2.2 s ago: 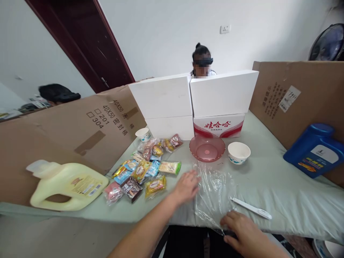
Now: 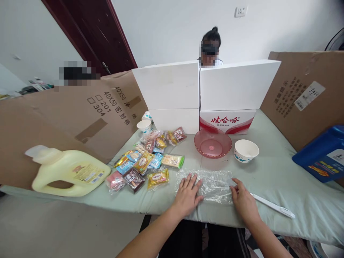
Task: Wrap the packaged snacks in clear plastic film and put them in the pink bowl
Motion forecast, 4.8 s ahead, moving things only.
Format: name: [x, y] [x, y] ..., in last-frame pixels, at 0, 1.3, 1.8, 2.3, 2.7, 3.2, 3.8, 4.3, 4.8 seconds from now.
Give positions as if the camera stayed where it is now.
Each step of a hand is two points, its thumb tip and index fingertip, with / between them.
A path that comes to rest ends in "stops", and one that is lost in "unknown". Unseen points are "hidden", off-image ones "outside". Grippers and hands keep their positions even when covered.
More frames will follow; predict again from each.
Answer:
clear plastic film: [209, 186] [209, 189] [208, 191] [209, 191] [214, 196] [230, 213] [220, 192] stops
left hand: [202, 196]/[202, 181] [178, 195]/[182, 196] [178, 181]/[183, 179] [192, 182]/[196, 177] [200, 193]/[198, 179] [227, 243]/[229, 217] [220, 230]/[225, 210] [217, 218]/[221, 209] [215, 182]/[218, 184]
right hand: [232, 186]/[231, 179] [241, 209]/[237, 208] [235, 192]/[233, 194] [224, 192]/[223, 183] [227, 222]/[228, 198] [256, 246]/[246, 246] [217, 180]/[218, 178] [218, 177]/[218, 179] [218, 177]/[217, 177]

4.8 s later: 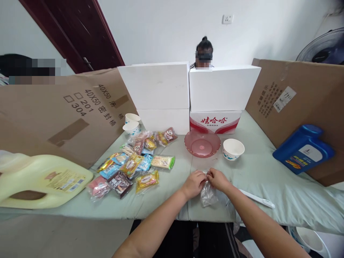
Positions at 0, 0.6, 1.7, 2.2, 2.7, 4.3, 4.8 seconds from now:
clear plastic film: [208, 191] [212, 193] [211, 196] [209, 194] [209, 199] hidden hidden
left hand: [205, 181]/[208, 183] [209, 186]/[213, 181] [208, 191]/[212, 189] [209, 192]/[209, 187] [202, 188]/[207, 183] [156, 172]/[161, 161] [168, 167]/[171, 158]
right hand: [208, 176]/[207, 176] [212, 205]/[208, 190] [215, 194]/[212, 195] [212, 187]/[213, 188] [217, 206]/[209, 200] unknown

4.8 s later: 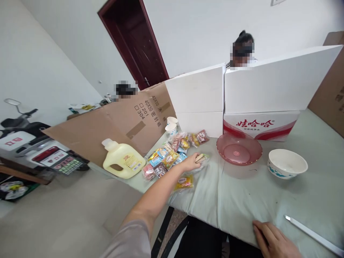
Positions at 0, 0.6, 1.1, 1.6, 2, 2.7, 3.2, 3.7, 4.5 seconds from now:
green-edged cracker packet: [200, 159] [230, 206] [230, 202] [230, 202] [231, 201] [230, 201] [233, 202] [231, 185] [236, 146]
clear plastic film: hidden [226, 206] [229, 201] [230, 202] [227, 201] [220, 209] [226, 214] [225, 208] [227, 195]
white utility knife: [314, 235] [320, 240] [298, 224] [238, 203] [327, 247] stops
left hand: [199, 167]/[202, 158] [228, 202]/[229, 193] [217, 209]/[221, 199] [224, 213]/[228, 207] [214, 187]/[211, 175] [198, 210]/[209, 216] [226, 205]/[233, 193] [225, 192]/[232, 180] [237, 143]/[240, 134]
right hand: [255, 231]/[252, 223] [279, 225]/[279, 212] [303, 229]/[299, 225] [251, 211]/[244, 207] [264, 216]/[268, 201] [258, 238]/[248, 235] [241, 231]/[241, 236] [248, 208]/[244, 196] [248, 208]/[243, 198]

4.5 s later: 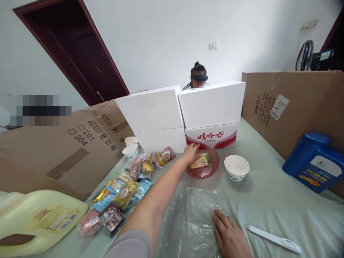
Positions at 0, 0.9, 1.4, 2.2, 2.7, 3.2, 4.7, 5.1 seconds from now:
clear plastic film: [196, 219] [197, 225] [198, 224] [199, 228] [190, 233] [194, 229] [202, 230] [201, 230]
left hand: [200, 157]/[201, 147] outside [167, 228]/[168, 226] [174, 234]/[176, 223] [165, 255]/[170, 256] [201, 242]/[201, 217] [173, 221]/[176, 222] [175, 218]/[176, 212]
right hand: [217, 227]/[211, 216] outside/[221, 257] [228, 233]/[227, 234] [226, 209]/[225, 210] [216, 204]/[216, 203] [214, 199]/[216, 201] [232, 226]/[230, 221] [227, 225]/[227, 213]

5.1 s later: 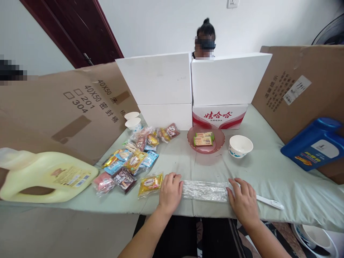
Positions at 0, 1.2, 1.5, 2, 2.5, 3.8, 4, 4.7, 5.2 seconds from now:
clear plastic film: [205, 191] [210, 208] [205, 195] [204, 193] [209, 187] [203, 188] [203, 186] [207, 182] [202, 189]
left hand: [182, 181]/[183, 177] [201, 198]/[205, 197] [195, 194]/[197, 184] [204, 210]/[206, 209] [208, 199]/[206, 183] [197, 193]/[205, 180] [201, 190]/[205, 181] [202, 190]/[205, 178] [192, 185]/[192, 175]
right hand: [227, 188]/[228, 180] [229, 237]/[219, 237] [207, 185]/[202, 180] [203, 179]/[199, 173] [213, 177]/[207, 172] [208, 181]/[206, 181] [209, 180]/[207, 180] [214, 177]/[210, 171] [200, 214]/[196, 188]

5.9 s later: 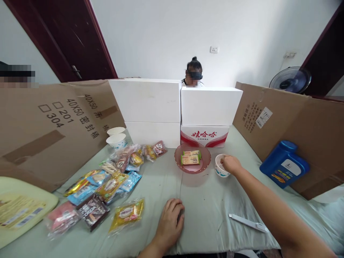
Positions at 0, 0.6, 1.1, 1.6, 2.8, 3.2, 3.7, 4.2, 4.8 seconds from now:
white utility knife: [248, 223] [248, 223] [233, 218] [215, 212] [246, 223] stops
yellow snack packet: [127, 215] [127, 215] [155, 200] [191, 217] [192, 216] [191, 218] [191, 218] [190, 217] [182, 196]
clear plastic film: hidden hidden [154, 201] [190, 217] [190, 218] [177, 219] [184, 217] [190, 229] [189, 224]
left hand: [180, 216]/[185, 211] [149, 217]/[158, 204] [149, 207]/[156, 196] [180, 233]/[186, 219] [179, 219]/[183, 211] [154, 215]/[156, 214] [173, 219]/[179, 207] outside [182, 203]/[184, 188]

